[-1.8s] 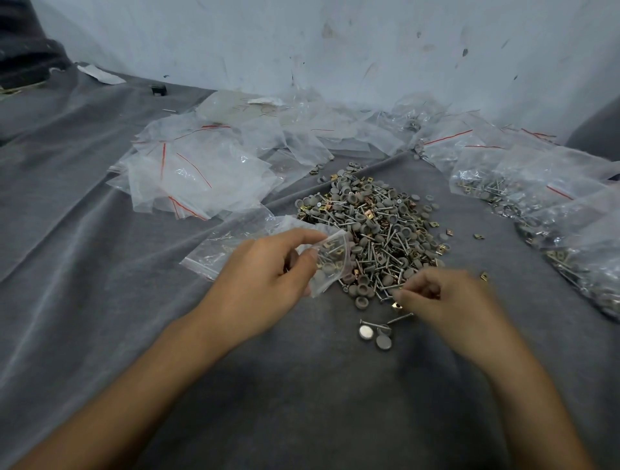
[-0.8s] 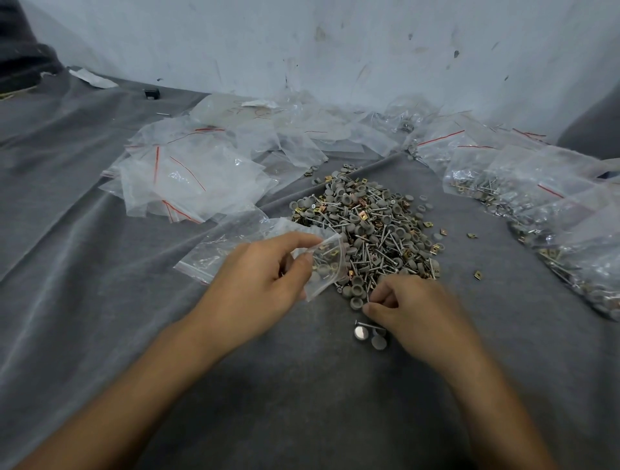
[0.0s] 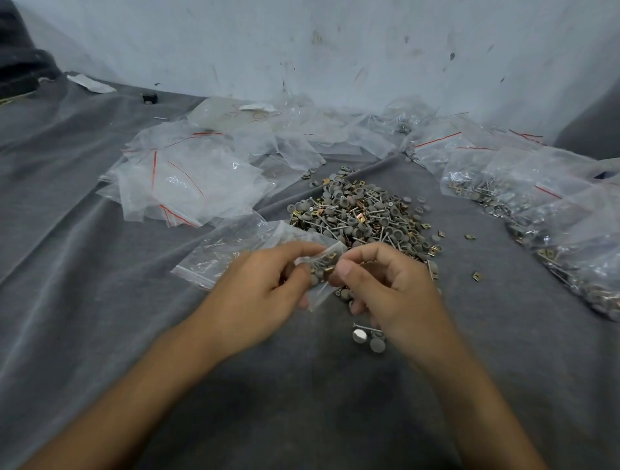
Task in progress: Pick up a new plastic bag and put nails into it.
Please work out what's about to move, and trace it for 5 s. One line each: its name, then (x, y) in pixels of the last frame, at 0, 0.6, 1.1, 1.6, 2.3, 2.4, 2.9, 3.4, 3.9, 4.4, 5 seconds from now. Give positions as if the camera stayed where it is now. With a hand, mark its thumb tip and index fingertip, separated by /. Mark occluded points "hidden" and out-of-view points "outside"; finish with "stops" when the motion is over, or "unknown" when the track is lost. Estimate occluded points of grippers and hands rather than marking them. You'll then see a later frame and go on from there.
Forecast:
clear zip bag with red seal: (310, 262) (235, 227) (203, 236) (178, 177) (282, 250) (282, 251) (284, 250) (292, 255) (298, 260) (298, 261) (297, 265)
small bunch of silver nails: hidden hidden hidden hidden hidden hidden (375, 251) (358, 256) (330, 264) (315, 277) (309, 272)
left hand: (307, 262)/(330, 245) (202, 197)/(235, 182) (180, 209)/(199, 194) (159, 152)/(176, 146) (275, 234)/(287, 237) (275, 235)/(289, 237) (277, 237)/(291, 237) (286, 244)/(300, 242) (294, 251)/(307, 245) stops
right hand: (339, 266)/(340, 266) (370, 260)/(365, 259) (352, 299)/(350, 286) (369, 277)/(364, 274) (355, 265)/(358, 244) (356, 263)/(358, 244) (373, 251)/(369, 249) (359, 258)/(352, 248) (336, 264)/(320, 254) (316, 271)/(315, 251) (312, 273)/(309, 261)

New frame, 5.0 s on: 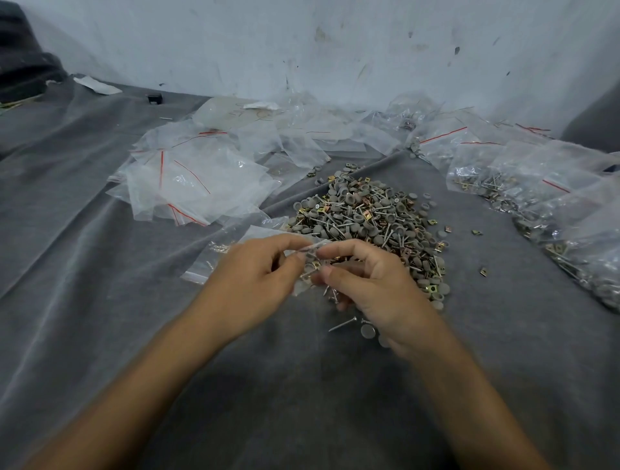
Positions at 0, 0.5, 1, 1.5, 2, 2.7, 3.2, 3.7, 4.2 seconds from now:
small bunch of silver nails: (318, 268) (344, 269) (337, 264) hidden hidden hidden hidden hidden hidden
silver nail: (341, 300) (341, 300) (341, 300) (341, 300) (342, 287) (327, 265) hidden hidden hidden
silver nail: (342, 325) (342, 325) (342, 325) (342, 325) (342, 325) (342, 325) (335, 319) (333, 267) (312, 259)
right hand: (320, 269)/(317, 257) (346, 260)/(340, 246) (334, 255)/(332, 247) (342, 262)/(338, 256) (338, 283)/(339, 286) (328, 272)/(324, 267) (334, 317)/(339, 318) (340, 268)/(337, 275) (315, 266)/(310, 260)

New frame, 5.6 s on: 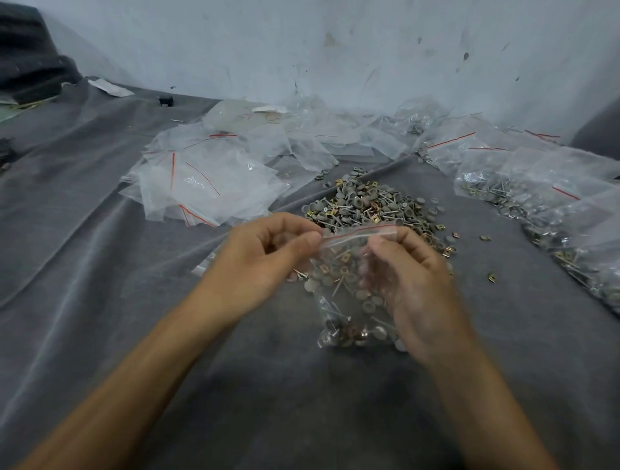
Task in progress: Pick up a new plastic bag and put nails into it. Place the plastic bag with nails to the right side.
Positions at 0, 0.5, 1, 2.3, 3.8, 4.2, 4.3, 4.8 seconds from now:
clear zip bag with red seal: (354, 289) (350, 289) (358, 292) (363, 299) (335, 264) (547, 229) outside outside
left hand: (323, 246)/(326, 237) (318, 248)/(322, 245) (325, 252)/(326, 253) (352, 269)/(351, 268) (245, 215)/(240, 217) (229, 162)/(231, 155) (237, 143)/(239, 136) (242, 217)/(250, 206)
right hand: (367, 243)/(367, 243) (364, 247)/(368, 243) (352, 253)/(357, 245) (347, 266)/(353, 262) (340, 271)/(329, 265) (513, 248)/(497, 252) (591, 249)/(578, 256) outside

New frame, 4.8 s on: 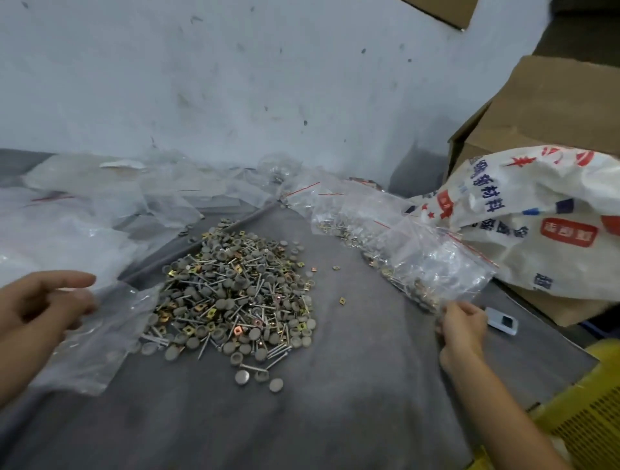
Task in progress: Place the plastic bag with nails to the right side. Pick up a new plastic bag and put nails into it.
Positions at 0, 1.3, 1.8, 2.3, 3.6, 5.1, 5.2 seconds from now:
clear zip bag with red seal: (450, 271) (377, 279) stops
clear zip bag with small screws: (97, 339) (101, 326) (129, 329) (138, 322) (132, 338) stops
left hand: (74, 296)/(86, 280) (122, 360)/(111, 357) (165, 345)/(190, 309) (185, 367)/(210, 337) (141, 328)/(164, 313) stops
right hand: (446, 308)/(451, 300) (150, 383)/(126, 368) (170, 361)/(146, 362) (180, 370)/(168, 367) (251, 320)/(254, 325) (230, 309)/(228, 318) (214, 316)/(209, 325)

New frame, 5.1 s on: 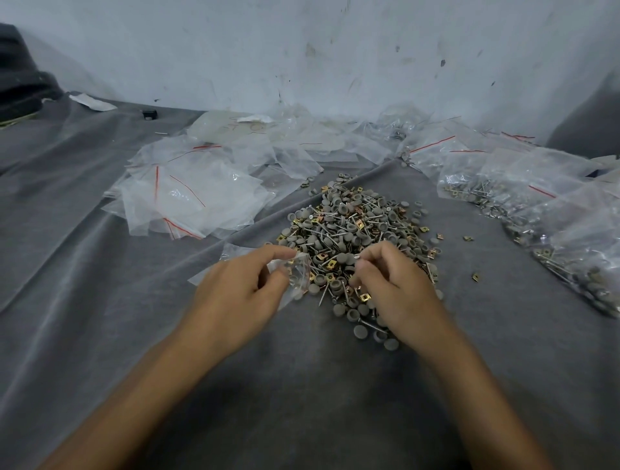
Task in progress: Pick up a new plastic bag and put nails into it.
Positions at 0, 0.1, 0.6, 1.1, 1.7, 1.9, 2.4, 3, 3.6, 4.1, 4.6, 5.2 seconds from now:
clear zip bag with small screws: (276, 271) (277, 271) (280, 268) (281, 266) (282, 268) (283, 269) (284, 272) (283, 270) (283, 270) (291, 277) stops
left hand: (282, 262)/(297, 251) (283, 263)/(299, 250) (280, 262)/(294, 248) (277, 259)/(291, 242) (278, 264)/(293, 247) (281, 266)/(295, 249) (290, 273)/(306, 255) (281, 263)/(296, 245) (281, 263)/(296, 244) (293, 269)/(307, 253) stops
right hand: (358, 262)/(356, 271) (342, 266)/(339, 274) (333, 264)/(324, 252) (342, 288)/(352, 298) (344, 291)/(356, 316) (346, 291)/(356, 313) (300, 295)/(305, 307) (308, 293)/(325, 270) (319, 284)/(328, 285) (313, 274)/(312, 272) (362, 324)/(373, 322) (352, 290)/(352, 294)

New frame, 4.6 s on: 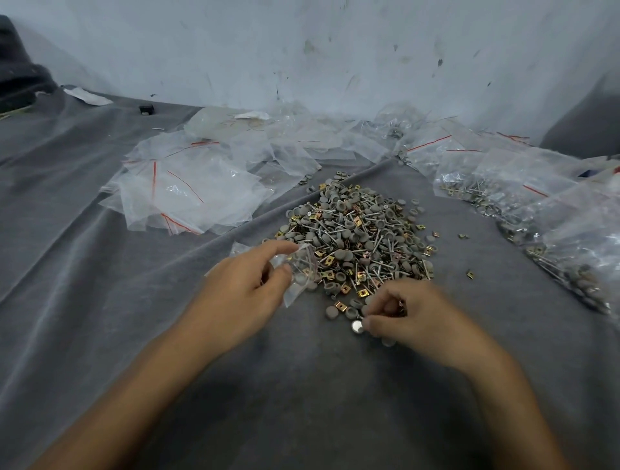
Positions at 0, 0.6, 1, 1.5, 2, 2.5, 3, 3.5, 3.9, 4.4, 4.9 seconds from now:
silver nail: hidden hidden hidden hidden hidden (370, 271) (322, 291) (317, 270) hidden hidden hidden
right hand: (360, 318)/(370, 317) (350, 285)/(350, 289) (301, 284)/(303, 286) (358, 269)/(361, 268) (365, 283)/(373, 283) (368, 265)/(370, 271) (331, 275)/(331, 276) (319, 270)/(321, 264) (320, 268)/(308, 263) (360, 255)/(351, 245) (370, 301)/(381, 306)

